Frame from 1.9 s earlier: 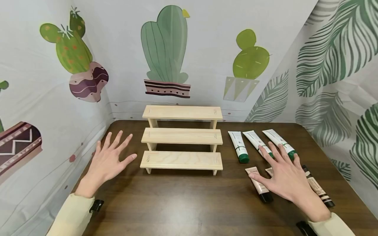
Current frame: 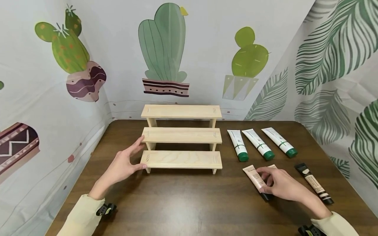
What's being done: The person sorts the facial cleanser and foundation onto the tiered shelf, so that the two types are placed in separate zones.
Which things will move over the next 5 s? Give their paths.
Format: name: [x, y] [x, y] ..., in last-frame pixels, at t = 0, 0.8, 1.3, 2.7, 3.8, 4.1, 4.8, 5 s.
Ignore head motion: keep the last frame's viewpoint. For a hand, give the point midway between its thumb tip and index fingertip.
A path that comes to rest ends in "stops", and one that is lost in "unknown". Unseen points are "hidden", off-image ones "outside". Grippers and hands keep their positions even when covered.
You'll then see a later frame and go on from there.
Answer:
beige BB cream tube with black cap: [257, 182] [256, 181] [256, 182] [253, 179] [242, 158] [234, 150] [211, 127] [204, 121]
right hand: [258, 182] [258, 180] [257, 180] [255, 179] [244, 158] [237, 149] [213, 126] [206, 121]

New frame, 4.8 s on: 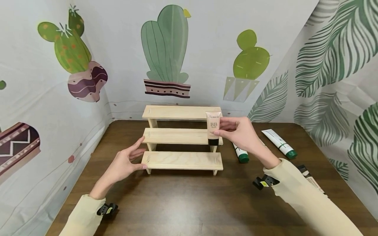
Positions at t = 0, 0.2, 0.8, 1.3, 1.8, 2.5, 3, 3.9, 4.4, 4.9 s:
beige BB cream tube with black cap: [213, 128] [206, 123] [184, 104] [170, 96] [159, 97] stops
right hand: [215, 127] [208, 122] [185, 103] [171, 95] [161, 96] [159, 96] [159, 98] [167, 99] [191, 105] [222, 125]

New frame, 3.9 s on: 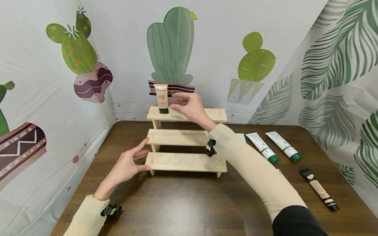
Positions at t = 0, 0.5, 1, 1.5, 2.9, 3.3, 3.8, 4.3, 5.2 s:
beige foundation tube with black cap: [287, 186] [287, 186] [287, 186] [287, 186] [287, 186] [287, 186] [283, 185] [280, 185] [279, 185]
right hand: [172, 101] [196, 106] [227, 127] [258, 146] [291, 180] [288, 182] [286, 183] [282, 182] [282, 183]

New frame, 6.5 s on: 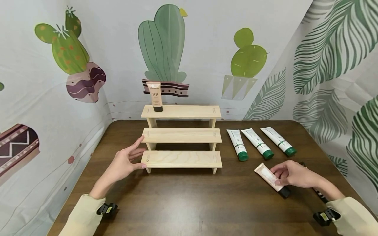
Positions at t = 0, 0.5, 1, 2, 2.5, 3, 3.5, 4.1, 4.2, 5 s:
beige foundation tube with black cap: [271, 180] [268, 176] [265, 173] [251, 156] [237, 139] [214, 120] [197, 103] [183, 98] [182, 97] [179, 98]
right hand: [274, 179] [271, 177] [268, 173] [255, 155] [241, 140] [217, 122] [200, 105] [185, 99] [184, 99] [181, 99]

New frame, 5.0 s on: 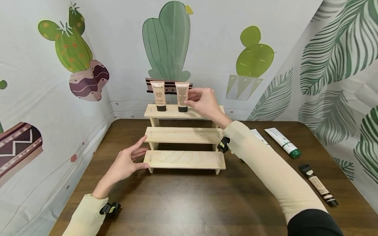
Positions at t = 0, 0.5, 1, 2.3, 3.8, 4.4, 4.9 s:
right hand: [185, 99] [185, 98] [184, 99] [229, 123] [305, 164] [318, 177] [312, 176]

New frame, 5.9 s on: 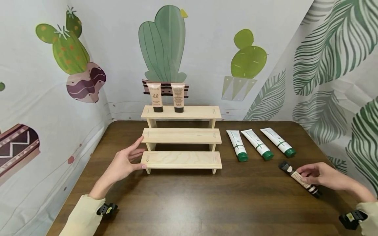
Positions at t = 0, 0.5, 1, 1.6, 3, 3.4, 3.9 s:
black tube with beige label: [300, 179] [299, 179] [298, 178] [285, 165] [243, 119] [226, 103] [207, 95]
right hand: [303, 177] [302, 179] [300, 178] [288, 165] [246, 121] [228, 106] [209, 96]

